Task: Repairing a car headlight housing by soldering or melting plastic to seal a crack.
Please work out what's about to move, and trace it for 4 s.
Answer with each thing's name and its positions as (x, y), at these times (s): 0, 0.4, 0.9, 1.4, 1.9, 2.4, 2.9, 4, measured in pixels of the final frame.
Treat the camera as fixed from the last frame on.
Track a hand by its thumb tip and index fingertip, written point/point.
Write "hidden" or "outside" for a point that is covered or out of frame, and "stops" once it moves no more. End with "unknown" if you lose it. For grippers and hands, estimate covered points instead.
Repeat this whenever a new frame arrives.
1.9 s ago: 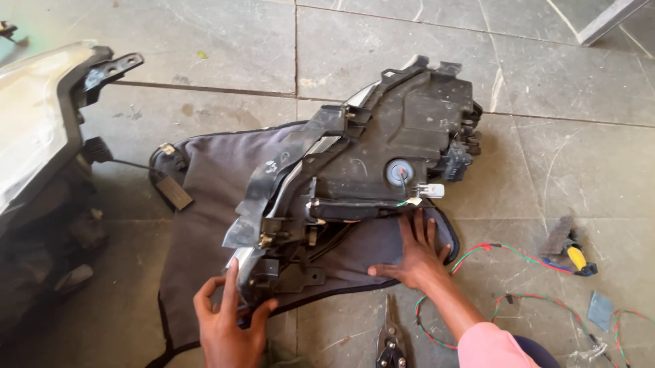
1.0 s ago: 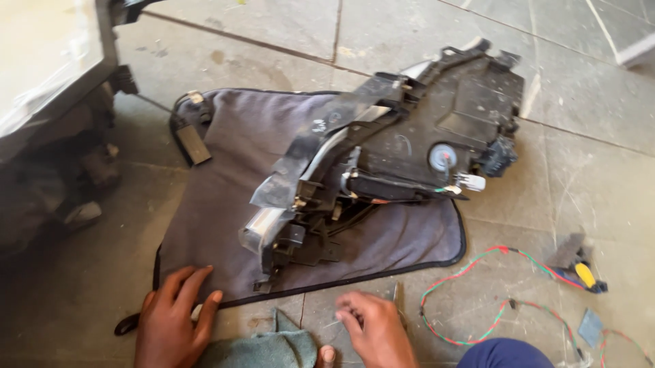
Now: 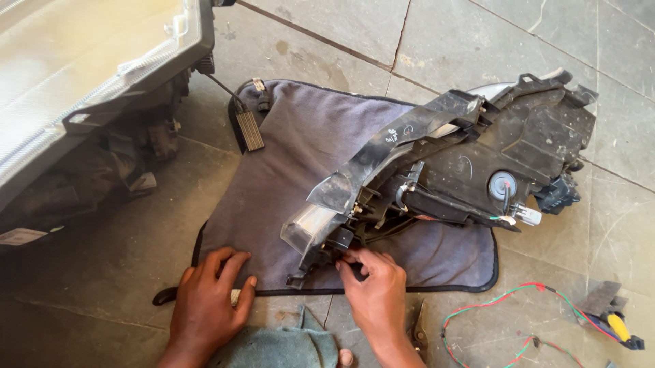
right hand: (340, 262)/(346, 251) (338, 259)/(342, 253) (338, 261)/(342, 251) (339, 261)/(342, 253) (336, 262)/(343, 254) (338, 262)/(341, 252) (341, 261)/(345, 251) (370, 280)/(373, 265)

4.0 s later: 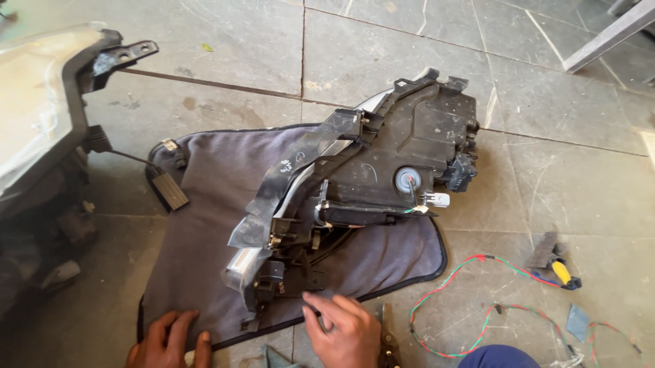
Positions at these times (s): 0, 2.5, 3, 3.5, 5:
yellow-handled soldering iron: (561, 272) (568, 286) hidden hidden (303, 358)
right hand: (309, 310)/(307, 294) (563, 281)/(573, 287) unknown

